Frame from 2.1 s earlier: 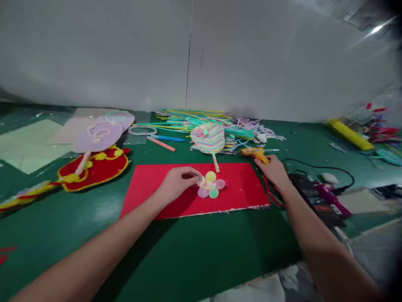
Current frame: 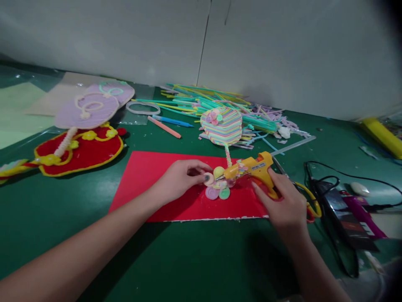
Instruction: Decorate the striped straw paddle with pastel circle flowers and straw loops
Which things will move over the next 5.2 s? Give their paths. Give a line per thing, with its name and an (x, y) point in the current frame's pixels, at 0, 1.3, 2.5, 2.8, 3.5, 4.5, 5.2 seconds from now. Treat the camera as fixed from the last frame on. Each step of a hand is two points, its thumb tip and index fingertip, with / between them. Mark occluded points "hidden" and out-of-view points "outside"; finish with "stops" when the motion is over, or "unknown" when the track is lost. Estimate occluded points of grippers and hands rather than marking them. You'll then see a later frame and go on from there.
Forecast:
yellow hot glue gun: (254, 169) (249, 170) (249, 171) (249, 171) (254, 170) (287, 162) (282, 165)
right hand: (256, 184)/(264, 169) (255, 185)/(258, 169) (256, 185)/(258, 170) (257, 185)/(258, 170) (258, 186)/(262, 170) (282, 171)/(292, 170) (223, 188)/(222, 186)

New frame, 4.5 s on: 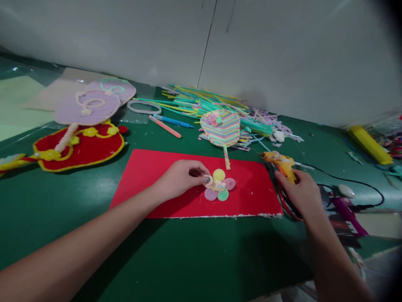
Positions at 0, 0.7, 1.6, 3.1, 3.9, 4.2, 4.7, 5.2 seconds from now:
left hand: (211, 179)/(211, 179) (211, 177)/(210, 177) (213, 178)/(209, 177) (214, 177)/(213, 180) (214, 178)/(213, 180) (217, 180)/(214, 175) stops
right hand: (276, 172)/(286, 171) (222, 186)/(220, 185) (220, 184)/(221, 183) (220, 184)/(219, 183) (219, 184)/(219, 185) (219, 185)/(218, 186) (218, 187)/(219, 189) (220, 184)/(219, 182)

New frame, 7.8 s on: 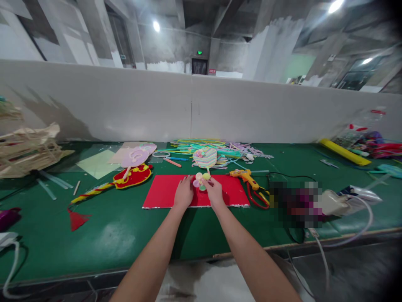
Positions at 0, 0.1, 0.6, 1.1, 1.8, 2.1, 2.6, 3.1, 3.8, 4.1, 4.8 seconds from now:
pastel circle flower: (202, 180) (203, 181) (203, 185) (203, 186) (199, 188) stops
left hand: (190, 185)/(194, 176) (190, 187)/(194, 177) (189, 192)/(194, 182) (188, 197)/(194, 187) (197, 186)/(197, 183) (196, 185)/(196, 186) (193, 186)/(193, 184) (193, 187)/(193, 185) (193, 187)/(194, 186) (200, 192)/(198, 189) (200, 191)/(198, 188)
right hand: (203, 179)/(202, 179) (204, 179)/(203, 179) (204, 183)/(204, 185) (203, 183)/(203, 185) (199, 187)/(200, 186) (198, 187)/(199, 187) (198, 188)/(198, 188) (198, 189)/(198, 189) (199, 187)/(199, 184) stops

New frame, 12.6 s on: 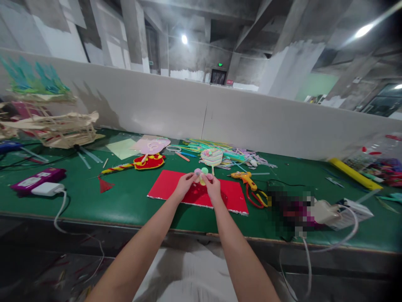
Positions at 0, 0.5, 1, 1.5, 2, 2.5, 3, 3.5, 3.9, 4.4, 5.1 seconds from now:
yellow hot glue gun: (246, 178) (246, 178) (246, 178) (246, 178) (246, 178) (246, 178) (246, 178) (246, 178) (246, 178) (246, 178) (243, 167)
right hand: (204, 175)/(203, 176) (206, 174)/(206, 177) (204, 175)/(205, 179) (202, 175)/(202, 176) (201, 177)/(200, 176) (201, 177)/(200, 176) (200, 178)/(200, 178) (200, 178)/(200, 178) (215, 174)/(213, 173) (249, 183)/(253, 185) (239, 172)/(243, 169)

